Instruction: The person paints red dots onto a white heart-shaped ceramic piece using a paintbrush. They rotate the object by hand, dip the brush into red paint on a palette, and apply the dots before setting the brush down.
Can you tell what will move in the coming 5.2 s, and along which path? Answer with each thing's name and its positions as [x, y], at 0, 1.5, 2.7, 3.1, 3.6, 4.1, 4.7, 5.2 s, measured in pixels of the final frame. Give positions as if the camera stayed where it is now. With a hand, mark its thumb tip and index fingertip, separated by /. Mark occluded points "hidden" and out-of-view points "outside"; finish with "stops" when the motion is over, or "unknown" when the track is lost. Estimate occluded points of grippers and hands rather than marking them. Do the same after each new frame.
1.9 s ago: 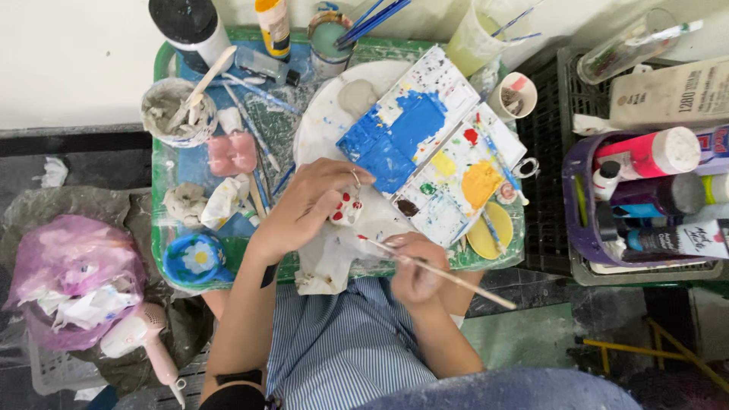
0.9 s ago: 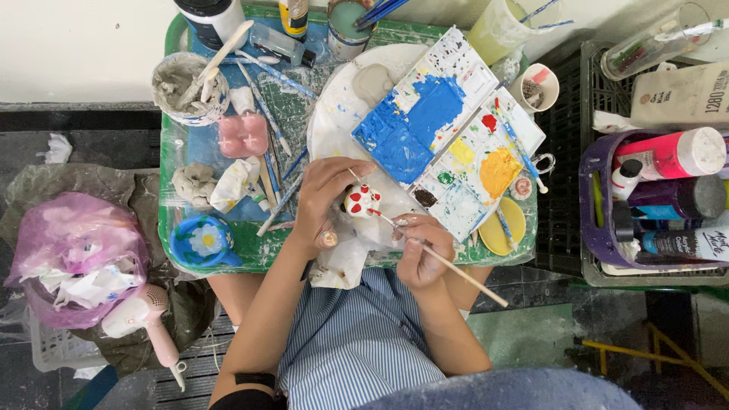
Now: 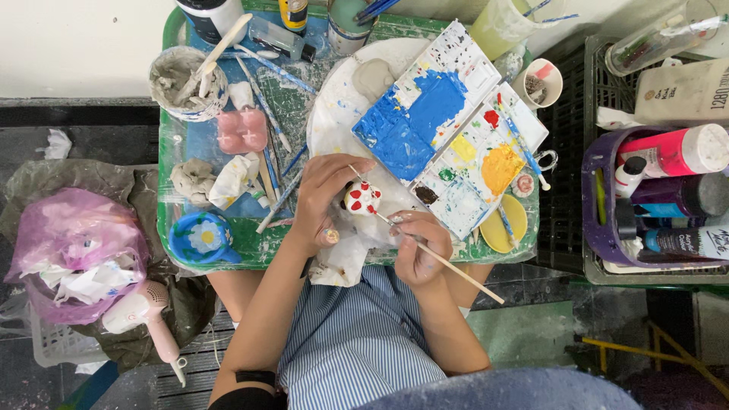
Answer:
white ceramic piece with red dots: [362, 198] [364, 201] hidden [395, 210] [415, 192] [424, 186] [419, 149] [438, 138]
long wooden paintbrush: [439, 257] [443, 259] [421, 245] [438, 236] [462, 205] [469, 201] [480, 209] [550, 202]
left hand: [338, 234]/[365, 165] [372, 244]/[364, 169] [372, 221]/[427, 173] [368, 217]/[423, 155] [389, 212]/[431, 146] [394, 210]/[432, 152] [390, 175]/[422, 145] [411, 174]/[433, 116]
right hand: [407, 232]/[410, 222] [413, 235]/[413, 226] [374, 243]/[410, 219] [384, 230]/[423, 199] [421, 217]/[442, 187] [430, 209]/[449, 181] [443, 198]/[458, 174] [528, 164]/[530, 162]

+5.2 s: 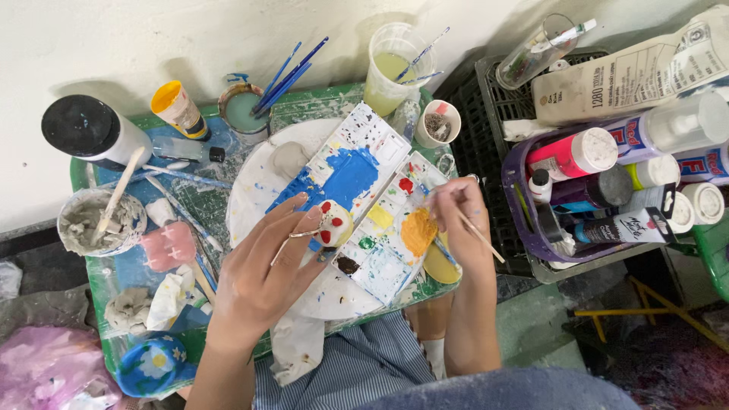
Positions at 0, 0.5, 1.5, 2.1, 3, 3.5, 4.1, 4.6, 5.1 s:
long wooden paintbrush: [469, 225] [466, 199] [423, 265] [423, 265] [430, 266] [427, 274] [431, 254] [422, 274] [425, 274]
left hand: [321, 258]/[315, 214] [313, 250]/[307, 230] [311, 255]/[309, 234] [308, 251]/[313, 224] [311, 254]/[310, 238] [312, 254]/[310, 238] [307, 256]/[315, 233] [309, 254]/[318, 230] [308, 252]/[318, 222]
right hand: [440, 196]/[442, 193] [440, 187]/[436, 191] [392, 254]/[401, 241] [387, 251]/[396, 241] [398, 250]/[406, 239] [390, 257]/[400, 245] [400, 247]/[405, 238] [384, 257]/[384, 248] [390, 256]/[393, 245]

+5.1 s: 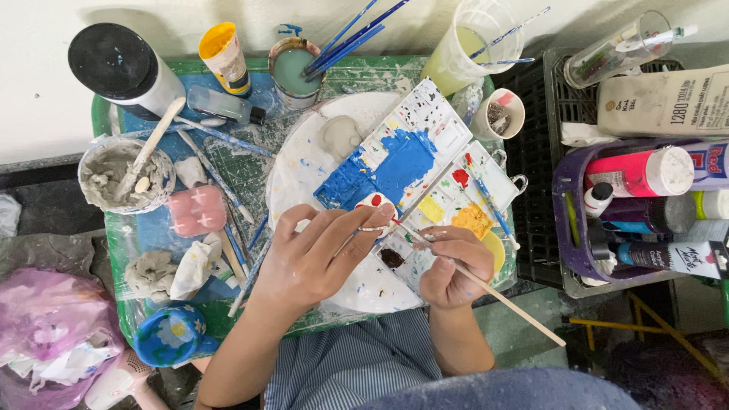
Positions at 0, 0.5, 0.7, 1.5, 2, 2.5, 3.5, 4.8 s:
right hand: [443, 256]/[445, 245] [438, 255]/[444, 245] [440, 256]/[447, 244] [453, 248]/[461, 239] [451, 250]/[457, 241] [440, 251]/[442, 243] [438, 249]/[440, 241] [433, 249]/[433, 241]

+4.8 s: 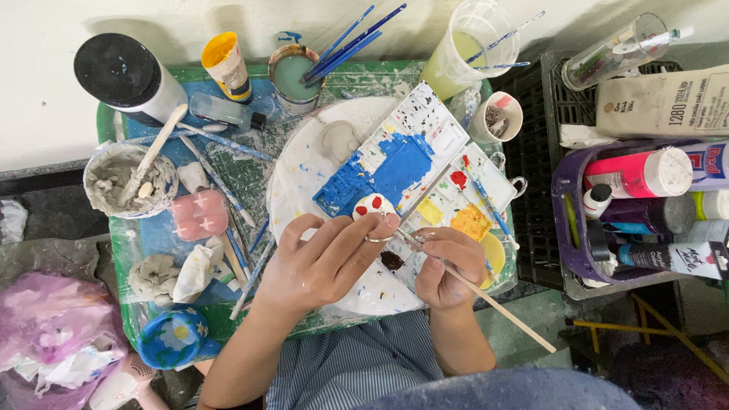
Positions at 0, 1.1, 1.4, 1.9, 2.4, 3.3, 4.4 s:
white ceramic piece with red dots: [375, 212] [388, 223] [388, 222] stops
long wooden paintbrush: [474, 288] [505, 277] [502, 275] [505, 277] [505, 217] [506, 216] [507, 228]
left hand: [367, 243]/[388, 218] [383, 256]/[390, 251] [381, 256]/[392, 249] [381, 254]/[389, 250] stops
right hand: [433, 250]/[433, 243] [472, 263]/[473, 247] [465, 258]/[467, 244] [467, 252]/[470, 242] [463, 213]/[464, 206] [468, 213]/[468, 205] [474, 221]/[473, 214]

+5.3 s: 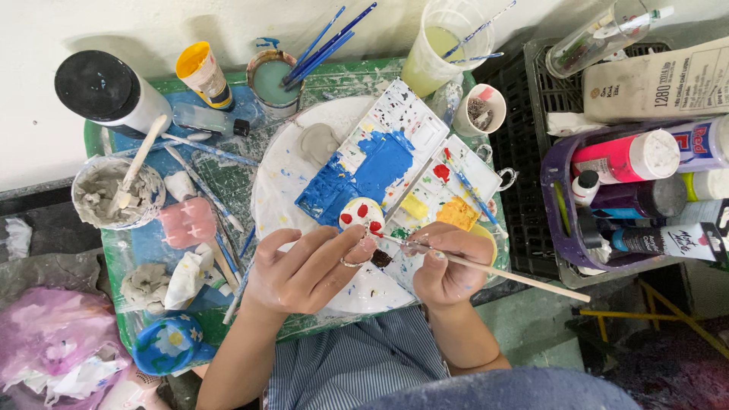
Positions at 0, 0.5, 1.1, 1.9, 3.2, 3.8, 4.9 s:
white ceramic piece with red dots: [362, 218] [362, 217] [361, 217] [360, 217] [359, 217] [358, 218] [308, 261]
long wooden paintbrush: [480, 266] [476, 280] [487, 275] [487, 262] [445, 300] [447, 299] [450, 306]
left hand: [357, 240]/[367, 236] [356, 242]/[367, 238] [357, 243]/[366, 239] [354, 242]/[365, 238] [350, 242]/[365, 234] [351, 242]/[364, 235] [299, 281]/[320, 260]
right hand: [432, 254]/[443, 239] [418, 254]/[430, 242] [434, 248]/[446, 236] [440, 241]/[455, 227] [405, 264]/[420, 262] [409, 273]/[426, 267] [417, 291]/[422, 283]

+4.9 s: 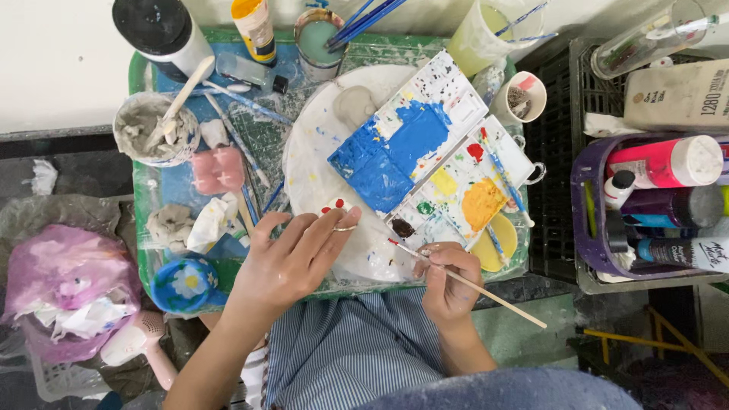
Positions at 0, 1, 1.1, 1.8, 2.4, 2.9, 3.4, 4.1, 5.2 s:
white ceramic piece with red dots: [335, 213] [363, 245] [371, 248] [404, 248] [406, 253] stops
long wooden paintbrush: [467, 282] [493, 246] [502, 255] [497, 281] [487, 312] [477, 315] [478, 310] [484, 313] [462, 183]
white folding paint palette: [429, 157] [429, 140] [430, 139] [414, 127] stops
left hand: [323, 233]/[347, 213] [370, 280]/[375, 205] [367, 286]/[374, 209] [397, 297]/[395, 214] [403, 292]/[380, 233] [407, 297]/[385, 232] [410, 296]/[389, 230] [406, 297]/[390, 225] [410, 298]/[393, 230]
right hand: [435, 264]/[441, 257] [448, 237]/[450, 228] [455, 244]/[460, 229] [470, 269]/[473, 259] [451, 285]/[453, 281] [443, 292]/[455, 285] [447, 292]/[460, 281] [453, 291]/[455, 285] [426, 207]/[429, 217]

